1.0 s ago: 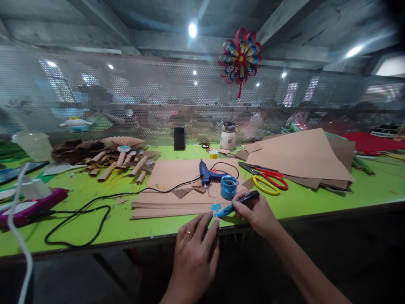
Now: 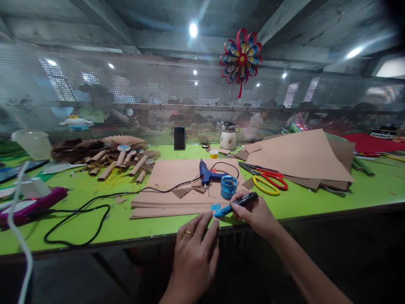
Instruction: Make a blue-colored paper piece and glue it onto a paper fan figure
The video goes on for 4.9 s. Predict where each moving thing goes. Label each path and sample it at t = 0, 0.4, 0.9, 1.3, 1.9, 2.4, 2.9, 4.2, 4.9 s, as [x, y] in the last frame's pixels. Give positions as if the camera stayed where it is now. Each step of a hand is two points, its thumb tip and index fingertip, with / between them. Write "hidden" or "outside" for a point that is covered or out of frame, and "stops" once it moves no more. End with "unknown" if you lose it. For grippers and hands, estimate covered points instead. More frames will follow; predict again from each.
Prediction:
black marker with blue-painted tip: [237, 204] [238, 204] [240, 204] [240, 203] [246, 198] [240, 170] [249, 167] [235, 203] [236, 203]
right hand: [230, 205]/[232, 204] [233, 205]/[234, 205] [236, 205]/[236, 205] [235, 203]/[235, 204] [240, 196]/[242, 199] [233, 173]/[235, 174] [245, 164]/[248, 168] [229, 202]/[233, 204] [229, 201]/[233, 205]

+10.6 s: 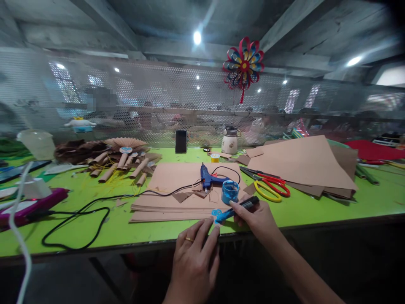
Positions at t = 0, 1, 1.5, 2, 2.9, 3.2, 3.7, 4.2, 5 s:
right hand: [231, 203]/[238, 212] [236, 201]/[242, 211] [231, 204]/[237, 211] [231, 204]/[237, 212] [234, 202]/[242, 211] [234, 201]/[242, 211] [237, 200]/[244, 210] [239, 199]/[245, 209] [232, 203]/[236, 208]

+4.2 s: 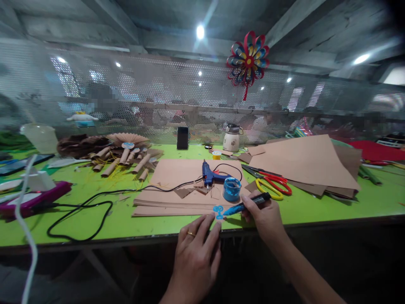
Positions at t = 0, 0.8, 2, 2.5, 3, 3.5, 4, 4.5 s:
right hand: [241, 195]/[247, 206] [235, 199]/[238, 205] [234, 200]/[238, 206] [234, 200]/[238, 207] [234, 200]/[238, 206] [238, 198]/[242, 205] [234, 200]/[238, 207] [235, 199]/[239, 205]

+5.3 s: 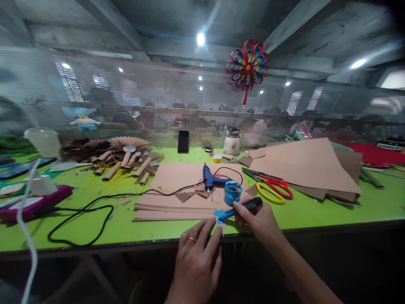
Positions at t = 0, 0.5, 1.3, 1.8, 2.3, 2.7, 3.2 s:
black marker with blue-painted tip: [240, 209] [244, 208] [253, 202] [247, 178] [243, 180] stops
right hand: [235, 204]/[239, 209] [239, 201]/[243, 208] [249, 197]/[249, 199] [238, 179]/[243, 182] [250, 196]/[249, 204] [228, 216]/[222, 218] [228, 214]/[225, 220]

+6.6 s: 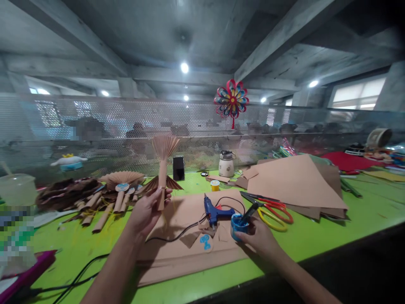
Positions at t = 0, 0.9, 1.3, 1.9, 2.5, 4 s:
black marker with blue-painted tip: [249, 213] [198, 165] [200, 168] stops
small blue paint jar: [240, 227] [195, 174] stops
brown paper fan figure with tube handle: [163, 171] [165, 180] [166, 181] [181, 189] stops
blue hot glue gun: [213, 213] [213, 213] [213, 213] [213, 214] [228, 189] [228, 191]
left hand: [164, 191]/[166, 189] [166, 193]/[173, 204] [173, 195]/[174, 204] [185, 202]/[185, 212] [185, 201]/[186, 211] [181, 211]/[184, 208]
right hand: [239, 232]/[239, 224] [191, 167]/[193, 165] unknown

